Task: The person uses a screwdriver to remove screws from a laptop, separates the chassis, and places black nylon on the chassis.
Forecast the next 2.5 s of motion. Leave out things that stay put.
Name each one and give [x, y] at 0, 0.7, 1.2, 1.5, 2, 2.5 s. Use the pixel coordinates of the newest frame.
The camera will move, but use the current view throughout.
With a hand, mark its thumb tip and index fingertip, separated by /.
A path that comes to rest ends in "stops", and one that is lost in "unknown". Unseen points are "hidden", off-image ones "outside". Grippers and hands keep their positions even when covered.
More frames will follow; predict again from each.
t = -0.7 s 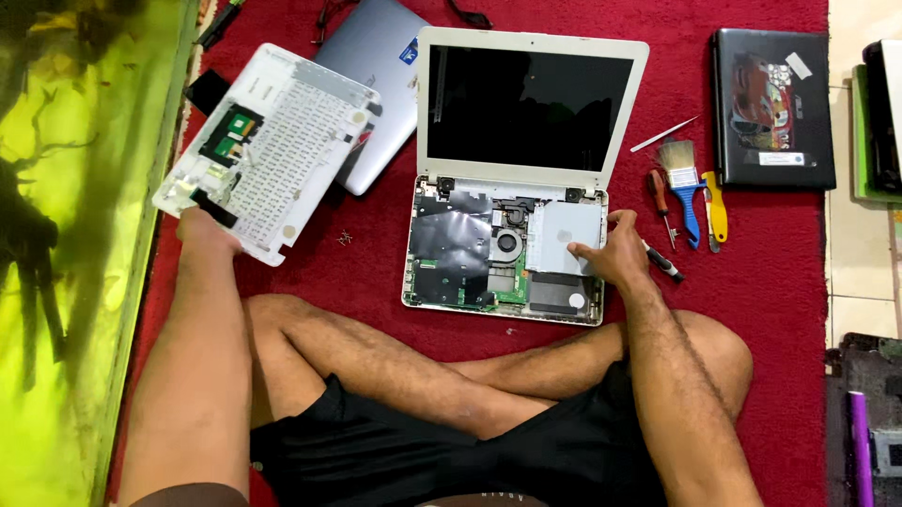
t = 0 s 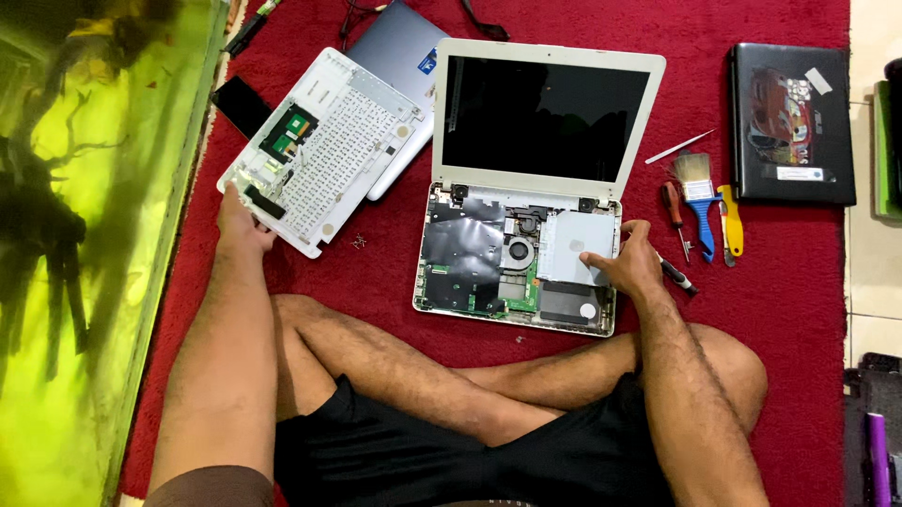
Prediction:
black nylon insulating sheet: [462, 256] [462, 256] [462, 256] [470, 256] [442, 199] [302, 160]
left hand: [227, 179]/[251, 196] [452, 258]/[425, 226] [450, 227]/[448, 204] [454, 225]/[451, 215] [407, 173]/[396, 171] [292, 197]/[274, 205]

